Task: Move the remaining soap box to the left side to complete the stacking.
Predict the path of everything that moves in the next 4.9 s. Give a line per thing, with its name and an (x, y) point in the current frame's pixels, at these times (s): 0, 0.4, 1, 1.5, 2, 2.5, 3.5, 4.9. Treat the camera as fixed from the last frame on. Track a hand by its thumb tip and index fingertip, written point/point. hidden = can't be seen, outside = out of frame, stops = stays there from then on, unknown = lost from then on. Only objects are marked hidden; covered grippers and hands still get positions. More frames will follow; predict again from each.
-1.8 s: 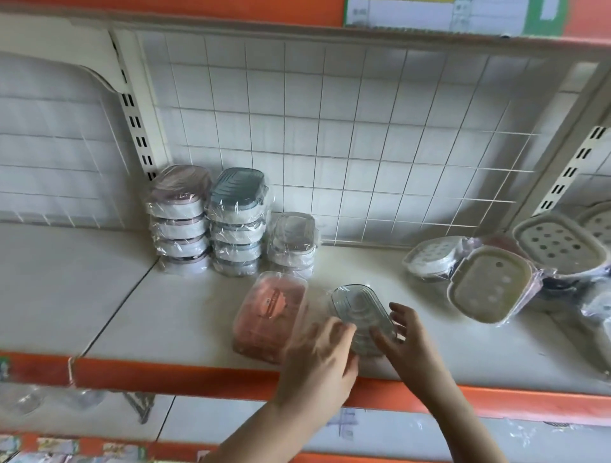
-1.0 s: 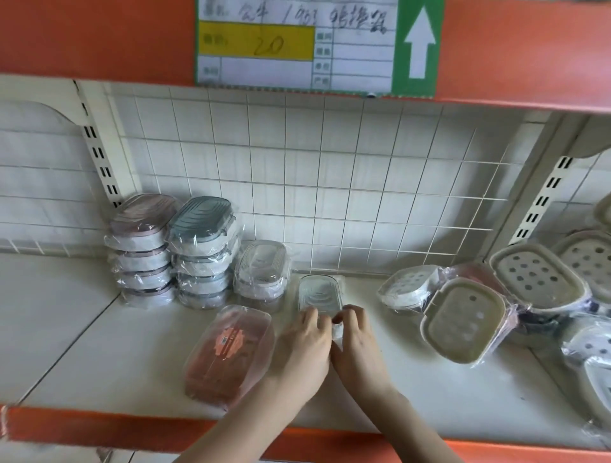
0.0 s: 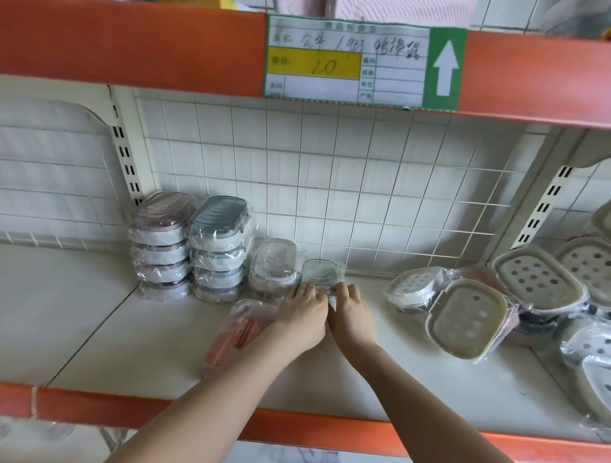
pink soap box: (237, 336) (237, 336) (237, 336) (237, 336) (237, 336) (237, 336) (245, 340) (375, 297)
gray-lidded soap box: (416, 287) (416, 287) (421, 283) (439, 297) (447, 311) stops
gray-lidded soap box: (469, 318) (469, 318) (491, 315) (539, 330) (559, 338) (538, 347) stops
left hand: (314, 309)/(318, 285) (346, 300)/(346, 288) (415, 310)/(418, 286) (436, 335)/(446, 310) (456, 352)/(460, 334) (385, 302)/(392, 289) (245, 344)/(231, 315) (371, 323)/(371, 287)
right hand: (327, 300)/(333, 287) (360, 309)/(360, 294) (430, 348)/(434, 314) (477, 347)/(479, 323) (498, 333)/(501, 322) (413, 307)/(412, 302) (233, 381)/(273, 313) (376, 319)/(386, 292)

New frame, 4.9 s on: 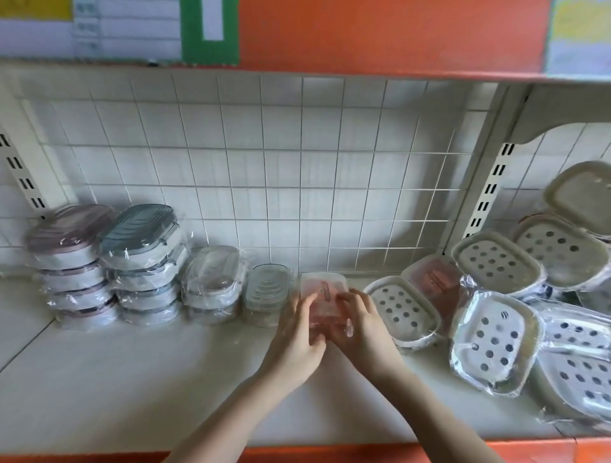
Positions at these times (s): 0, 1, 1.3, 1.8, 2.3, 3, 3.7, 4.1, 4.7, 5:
pink soap box: (324, 301) (321, 287) (321, 292) stops
gray-lidded soap box: (402, 310) (402, 310) (397, 303) (376, 306) (387, 317) (357, 349) (319, 364) (325, 358) (262, 354) (185, 367)
gray-lidded soap box: (495, 342) (495, 342) (501, 322) (488, 330) (522, 347) (453, 357) (427, 359) (422, 359) (369, 352) (282, 363)
left hand: (319, 330)/(317, 291) (338, 327)/(340, 302) (430, 334)/(411, 306) (416, 359)/(383, 304) (402, 345)/(387, 303) (363, 375)/(335, 332) (314, 373)/(290, 350) (343, 383)/(315, 337) (270, 384)/(250, 338) (185, 396)/(173, 356)
right hand: (324, 326)/(335, 294) (380, 309)/(372, 296) (445, 333)/(475, 301) (458, 368)/(488, 319) (521, 376)/(533, 356) (508, 360)/(496, 355) (409, 359)/(426, 332) (401, 365)/(413, 323) (348, 362)/(367, 313) (269, 372)/(294, 325)

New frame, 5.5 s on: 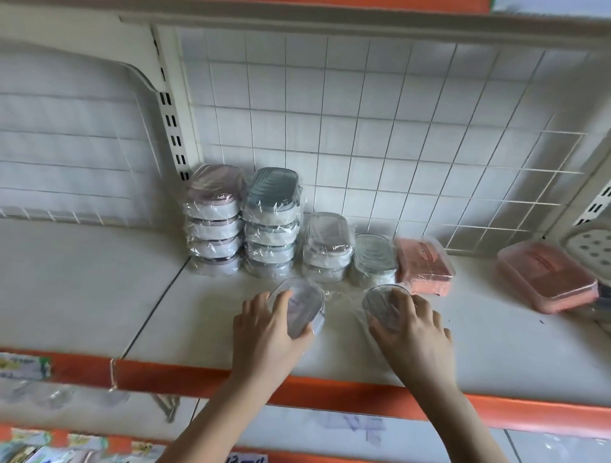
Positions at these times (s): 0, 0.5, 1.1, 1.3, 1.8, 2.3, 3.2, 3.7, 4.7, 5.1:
gray-lidded soap box: (298, 307) (292, 319) (322, 281) (345, 253) (338, 221) (330, 218) (332, 232) stops
gray-lidded soap box: (386, 310) (402, 324) (402, 324) (402, 324) (402, 324) (402, 324) (400, 319) (402, 304) (336, 200) (335, 199)
left hand: (308, 328)/(291, 304) (274, 310)/(265, 294) (298, 280)/(293, 267) (335, 265)/(322, 235) (318, 243)/(316, 217) (311, 246)/(310, 219) (384, 357)/(371, 320) (381, 364)/(371, 296) (320, 218)/(311, 196) (315, 236)/(320, 214)
right hand: (368, 319)/(391, 297) (316, 321)/(335, 303) (310, 328)/(346, 262) (330, 289)/(368, 240) (337, 248)/(353, 214) (332, 239)/(350, 208) (393, 351)/(417, 306) (403, 347)/(429, 296) (341, 218)/(359, 195) (339, 218)/(355, 194)

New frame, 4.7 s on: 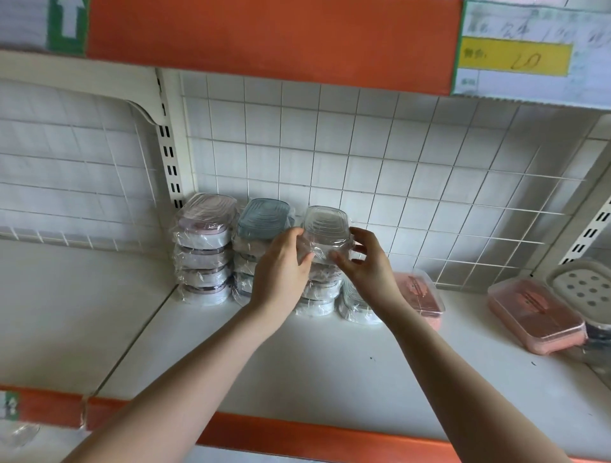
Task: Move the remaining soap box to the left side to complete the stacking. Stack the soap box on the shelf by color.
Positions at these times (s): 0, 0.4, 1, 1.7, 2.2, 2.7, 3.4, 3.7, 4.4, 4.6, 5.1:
green-lidded soap box: hidden hidden outside outside outside outside outside outside (609, 403) outside (561, 387)
left hand: (310, 250)/(301, 228) (303, 269)/(309, 247) (342, 334)/(354, 325) (550, 404)/(553, 391) outside outside outside outside outside/(590, 364) outside outside/(543, 366)
right hand: (330, 251)/(349, 228) (328, 250)/(346, 227) (369, 291)/(375, 282) (595, 407)/(593, 389) outside outside outside outside outside outside outside

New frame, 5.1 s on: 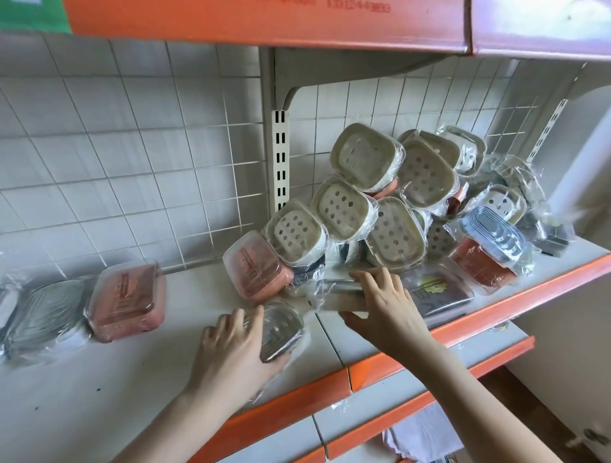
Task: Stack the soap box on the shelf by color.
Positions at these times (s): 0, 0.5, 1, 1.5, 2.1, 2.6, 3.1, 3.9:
green-lidded soap box: (275, 332) (241, 336) (234, 341) (172, 367) (28, 417) outside outside (40, 318)
green-lidded soap box: (344, 294) (320, 321) (309, 327) (268, 345) (113, 386) (67, 389) outside outside
left hand: (287, 352)/(251, 322) (253, 356)/(219, 331) (248, 357)/(213, 334) (191, 383)/(147, 374) (41, 426)/outside outside outside outside
right hand: (340, 312)/(351, 275) (317, 347)/(316, 288) (311, 352)/(310, 295) (265, 368)/(267, 308) (128, 387)/(168, 324) (107, 391)/(160, 338) (4, 390)/(37, 363) (51, 317)/(53, 303)

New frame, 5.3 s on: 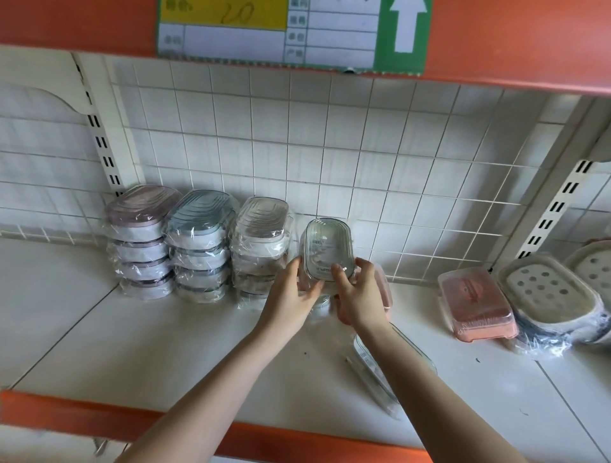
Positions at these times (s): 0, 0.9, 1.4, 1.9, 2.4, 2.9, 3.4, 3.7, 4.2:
green-lidded soap box: (327, 250) (315, 270) (332, 284) stops
green-lidded soap box: (387, 370) (387, 370) (387, 370) (401, 374) (400, 366) (407, 366) (378, 287) (347, 264) (322, 257)
left hand: (322, 280)/(312, 257) (292, 296)/(294, 274) (286, 307)/(292, 281) (339, 366)/(346, 347) (343, 360)/(336, 346) (357, 363)/(338, 335) (343, 310)/(321, 264) (321, 284)/(305, 251) (293, 287)/(297, 260)
right hand: (333, 264)/(352, 259) (313, 296)/(323, 271) (348, 285)/(346, 269) (383, 363)/(405, 338) (371, 400)/(401, 335) (371, 410)/(389, 340) (350, 309)/(362, 274) (336, 283)/(346, 257) (325, 270)/(341, 251)

